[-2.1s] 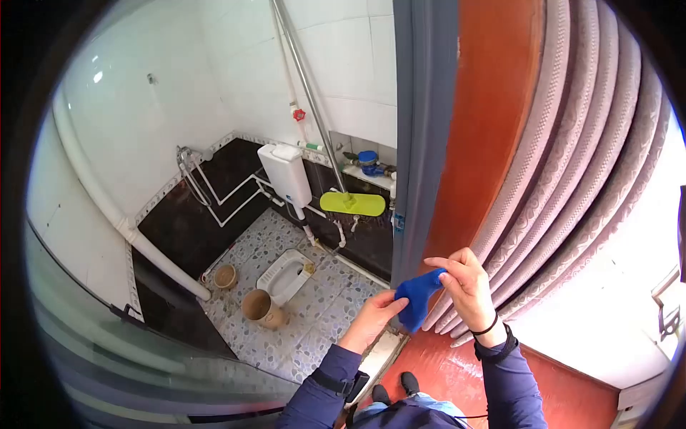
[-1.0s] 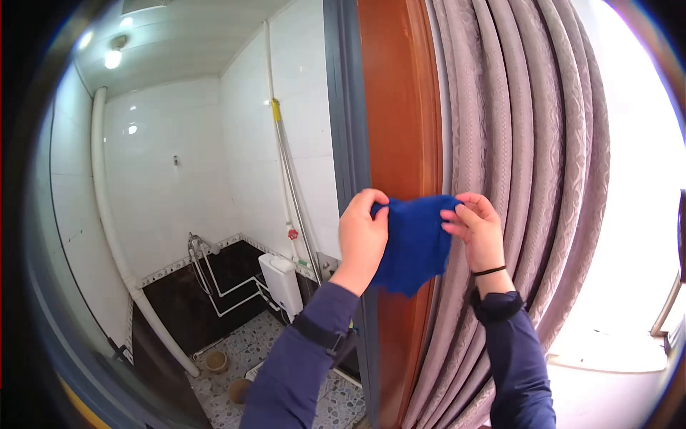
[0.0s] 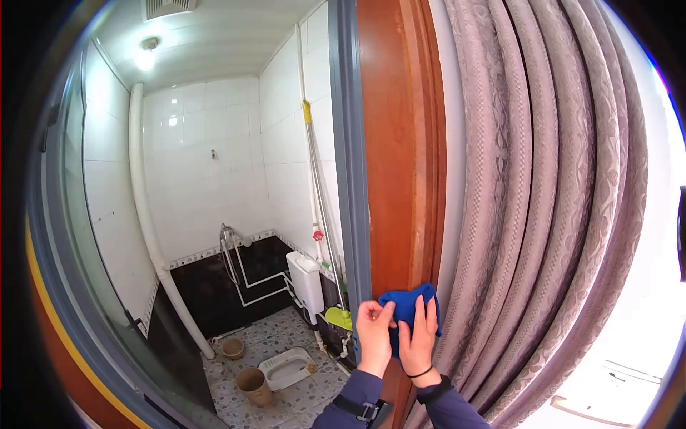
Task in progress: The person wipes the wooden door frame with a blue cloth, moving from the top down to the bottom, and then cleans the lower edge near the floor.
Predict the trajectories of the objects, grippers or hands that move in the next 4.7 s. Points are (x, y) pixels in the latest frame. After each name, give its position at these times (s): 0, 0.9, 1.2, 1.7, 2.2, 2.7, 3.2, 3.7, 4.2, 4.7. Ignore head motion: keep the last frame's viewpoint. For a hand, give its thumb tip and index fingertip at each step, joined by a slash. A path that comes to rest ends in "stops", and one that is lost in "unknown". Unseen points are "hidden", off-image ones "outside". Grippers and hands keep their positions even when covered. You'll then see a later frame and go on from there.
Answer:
blue cloth: (407, 309) (426, 194) (419, 137) (420, 161) (418, 218) (416, 263) (415, 284) (420, 185) (419, 148) (419, 196)
left hand: (390, 304)/(382, 307) (423, 209)/(417, 167) (427, 143)/(403, 103) (426, 175)/(403, 135) (428, 236)/(404, 200) (424, 282)/(405, 252) (424, 303)/(402, 274) (427, 199)/(399, 161) unknown
right hand: (403, 324)/(418, 298) (436, 209)/(444, 172) (435, 138)/(435, 111) (434, 172)/(434, 143) (431, 236)/(434, 207) (425, 284)/(429, 257) (420, 306)/(428, 275) (429, 200)/(436, 163) (429, 161)/(433, 128) (428, 214)/(433, 180)

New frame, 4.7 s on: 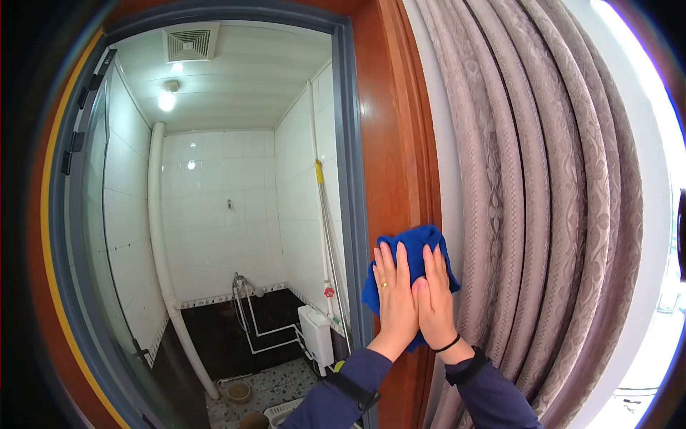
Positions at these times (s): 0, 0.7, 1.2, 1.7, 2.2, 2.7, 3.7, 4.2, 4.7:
blue cloth: (414, 264) (412, 329) (413, 343) (410, 254) (383, 203) (380, 237) (394, 340) (379, 259) (368, 212)
left hand: (422, 277)/(398, 243) (418, 343)/(399, 315) (418, 359)/(400, 334) (418, 266)/(393, 233) (394, 214)/(376, 186) (390, 250)/(377, 222) (398, 358)/(395, 338) (388, 272)/(378, 244) (378, 220)/(364, 190)
right hand: (422, 281)/(428, 249) (415, 348)/(424, 322) (414, 361)/(423, 336) (417, 269)/(424, 234) (385, 223)/(381, 189) (381, 265)/(378, 229) (386, 369)/(390, 344) (383, 287)/(379, 250) (371, 232)/(368, 197)

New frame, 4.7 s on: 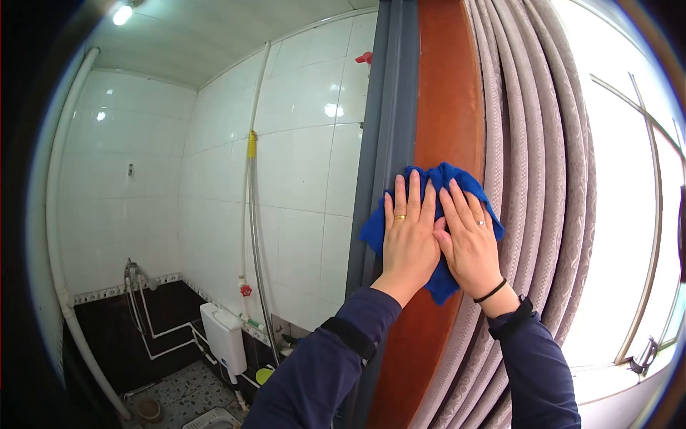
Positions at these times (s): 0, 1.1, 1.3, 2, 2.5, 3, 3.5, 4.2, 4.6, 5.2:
blue cloth: (434, 208) (410, 332) (406, 347) (388, 213) (375, 218) (368, 286) (363, 338) (376, 227) (378, 212) (372, 278)
left hand: (438, 219)/(429, 182) (413, 350)/(406, 328) (406, 364)/(401, 346) (375, 210)/(366, 175) (381, 253)/(363, 220) (373, 323)/(356, 295) (371, 372)/(356, 344) (385, 267)/(375, 228) (376, 251)/(376, 212) (369, 316)/(369, 281)
right hand: (438, 232)/(446, 192) (410, 365)/(417, 336) (411, 378)/(411, 351) (395, 222)/(388, 183) (376, 242)/(371, 207) (367, 317)/(361, 283) (373, 367)/(359, 340) (395, 254)/(383, 214) (392, 234)/(385, 197) (382, 303)/(376, 267)

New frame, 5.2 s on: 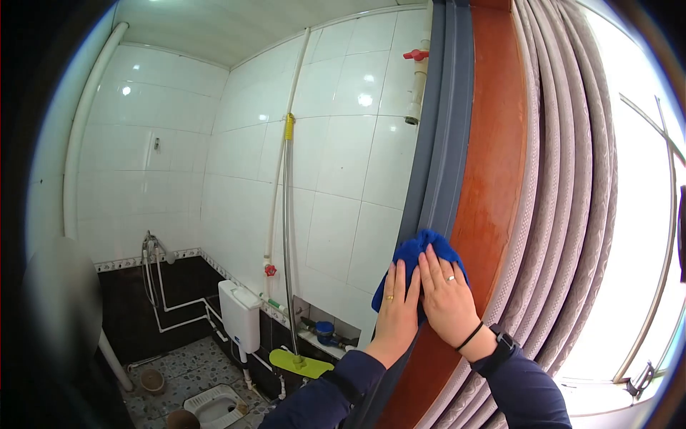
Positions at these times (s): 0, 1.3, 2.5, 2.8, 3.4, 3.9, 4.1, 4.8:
blue cloth: (418, 265) (421, 198) (391, 313) (400, 273) (408, 264) (380, 340) (374, 353) (397, 308)
left hand: (410, 301)/(415, 268) (430, 234)/(423, 200) (400, 351)/(394, 323) (412, 311)/(404, 280) (407, 300)/(405, 272) (385, 370)/(383, 348) (382, 386)/(378, 365) (396, 335)/(393, 312)
right hand: (427, 289)/(426, 255) (427, 211)/(421, 186) (398, 328)/(391, 310) (411, 283)/(407, 268) (416, 278)/(408, 258) (389, 358)/(383, 341) (383, 375)/(378, 358) (413, 334)/(409, 310)

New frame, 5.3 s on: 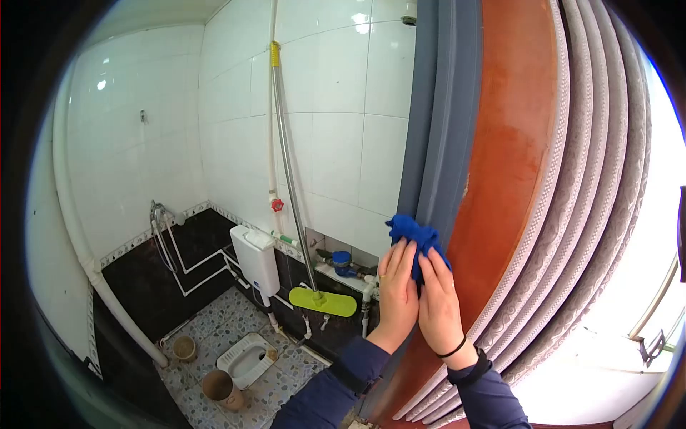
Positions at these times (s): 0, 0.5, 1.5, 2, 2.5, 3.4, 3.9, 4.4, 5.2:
blue cloth: (418, 242) (401, 299) (420, 219) (402, 292) (410, 311) (437, 271) (417, 317) (431, 315) (455, 266)
left hand: (406, 273)/(412, 241) (395, 323)/(396, 298) (410, 253)/(417, 219) (397, 317)/(400, 293) (420, 340)/(423, 314) (454, 303)/(445, 274) (434, 343)/(427, 321) (445, 338)/(438, 314) (475, 293)/(459, 263)
right hand: (423, 285)/(424, 257) (402, 331)/(405, 309) (433, 274)/(428, 235) (409, 328)/(408, 304) (431, 347)/(429, 324) (459, 320)/(459, 295) (439, 356)/(436, 336) (453, 350)/(453, 330) (484, 313)/(486, 287)

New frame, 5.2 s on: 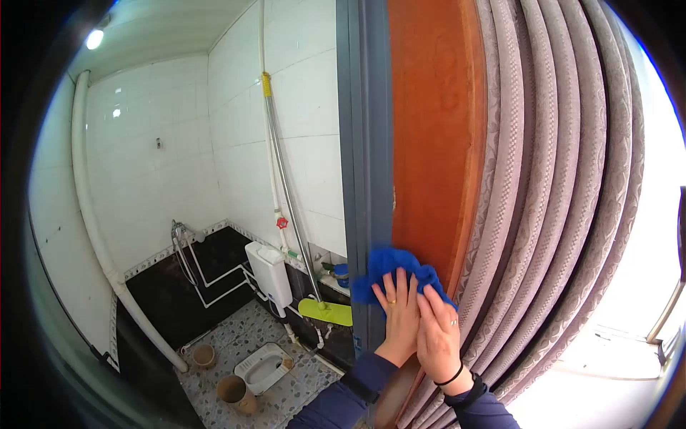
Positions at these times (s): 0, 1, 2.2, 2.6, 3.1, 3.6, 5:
blue cloth: (400, 276) (410, 339) (419, 314) (413, 336) (432, 336) (465, 236) (424, 352)
left hand: (432, 303)/(412, 273) (427, 361)/(417, 340) (438, 335)/(435, 313) (429, 353)/(427, 335) (434, 353)/(438, 334) (457, 260)/(466, 229) (422, 373)/(423, 353)
right hand: (426, 323)/(422, 297) (428, 371)/(430, 352) (424, 348)/(441, 319) (420, 365)/(435, 339) (432, 360)/(449, 327) (464, 262)/(482, 220) (423, 370)/(436, 346)

